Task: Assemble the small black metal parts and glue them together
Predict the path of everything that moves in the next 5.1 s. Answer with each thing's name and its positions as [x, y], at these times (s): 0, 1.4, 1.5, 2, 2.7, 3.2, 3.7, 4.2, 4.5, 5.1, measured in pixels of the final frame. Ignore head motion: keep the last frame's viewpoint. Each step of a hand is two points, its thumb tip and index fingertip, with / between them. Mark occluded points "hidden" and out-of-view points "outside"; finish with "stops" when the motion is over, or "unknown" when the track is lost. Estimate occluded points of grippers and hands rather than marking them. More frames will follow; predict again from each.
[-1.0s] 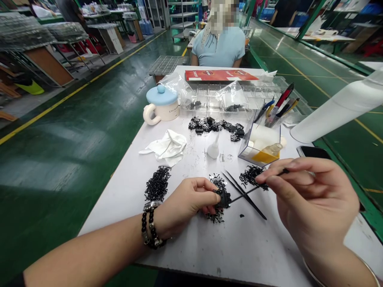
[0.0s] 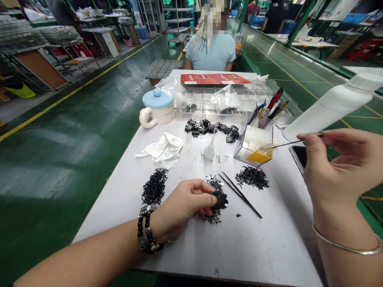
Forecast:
thin black applicator stick: [294, 142] [280, 144] stops
flat black metal ornament: [220, 200] [254, 279] [253, 274] [220, 197] [222, 201] [222, 201] [222, 201] [222, 200] [222, 200] [224, 197]
left hand: [219, 202]/[214, 196] outside outside [222, 207]/[216, 196] [222, 203]/[217, 198] [222, 202]/[217, 197] [224, 202]/[216, 196] [222, 201]/[216, 196] [222, 201]/[216, 196] [224, 199]/[220, 193]
right hand: [299, 139]/[312, 130] [239, 272]/[223, 254] [250, 242]/[238, 237] [236, 210]/[229, 191] [225, 208]/[221, 193] [225, 208]/[221, 195] [226, 208]/[222, 194] [225, 208]/[221, 193] [225, 208]/[221, 193] [228, 207]/[224, 192]

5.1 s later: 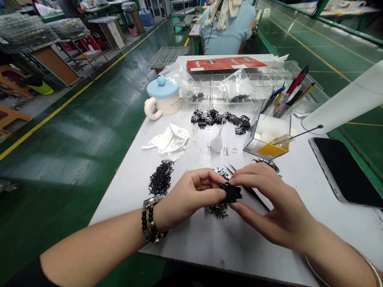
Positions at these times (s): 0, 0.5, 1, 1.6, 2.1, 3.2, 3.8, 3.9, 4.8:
flat black metal ornament: [231, 192] [229, 195] [228, 192] [336, 207] [341, 209] stops
black and silver metal ornament: hidden hidden hidden hidden hidden [199, 131] [229, 183] [233, 186] [231, 190]
left hand: [231, 194]/[227, 188] [231, 195]/[224, 190] [230, 193]/[226, 187] [223, 181]/[225, 178] [218, 173]/[218, 172] [201, 135]/[200, 133] [231, 187]/[227, 182] [233, 192]/[232, 183] [232, 200]/[233, 182]
right hand: [235, 202]/[231, 187] [233, 204]/[229, 187] [234, 201]/[231, 186] [335, 217]/[346, 209] [296, 194]/[301, 182] [240, 186]/[236, 188] [237, 186]/[234, 182] [237, 187]/[231, 177] [212, 144]/[222, 140]

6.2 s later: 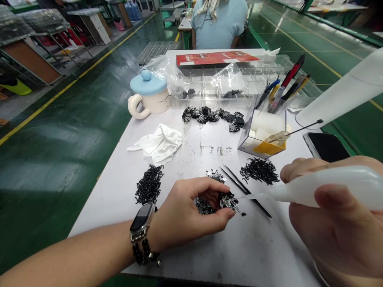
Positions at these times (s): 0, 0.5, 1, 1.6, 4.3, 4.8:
small white glue bottle: [332, 188] [331, 188] [336, 187] [331, 187] [204, 139] [204, 139]
right hand: [319, 181]/[322, 193] [309, 181]/[317, 192] [322, 184]/[328, 192] [313, 182]/[315, 193] unknown

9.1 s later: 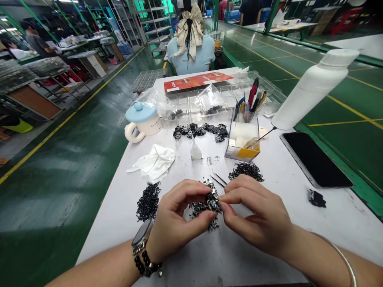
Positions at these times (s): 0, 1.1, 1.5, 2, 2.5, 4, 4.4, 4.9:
left hand: [212, 214]/[212, 194] [213, 216]/[219, 198] [215, 219]/[219, 196] [219, 219]/[222, 198] [218, 220]/[220, 197] [215, 216]/[212, 196] [215, 214]/[211, 195] [215, 212]/[211, 194]
right hand: [226, 201]/[221, 207] [228, 209]/[230, 224] [229, 209]/[231, 223] [230, 209]/[236, 224] [228, 206]/[234, 215] [218, 211]/[220, 207] [217, 205]/[219, 208] [218, 203]/[220, 208]

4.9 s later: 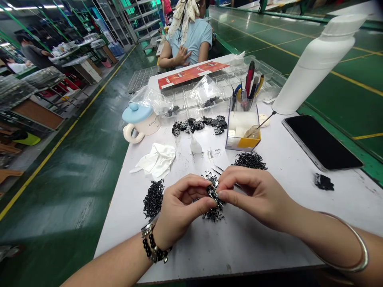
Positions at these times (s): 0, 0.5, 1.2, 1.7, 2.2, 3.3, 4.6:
black and silver metal ornament: [214, 194] [214, 193] [214, 193] [213, 193] [214, 195] [212, 193] [208, 200]
left hand: [216, 204]/[212, 187] [215, 203]/[212, 185] [215, 203]/[212, 186] [216, 204]/[212, 187] [216, 206]/[213, 188] [212, 204]/[212, 183] [204, 211]/[206, 188]
right hand: [219, 195]/[222, 199] [222, 194]/[221, 200] [222, 194]/[221, 199] [221, 196]/[223, 201] [227, 201]/[222, 204] [229, 206]/[217, 205] unknown

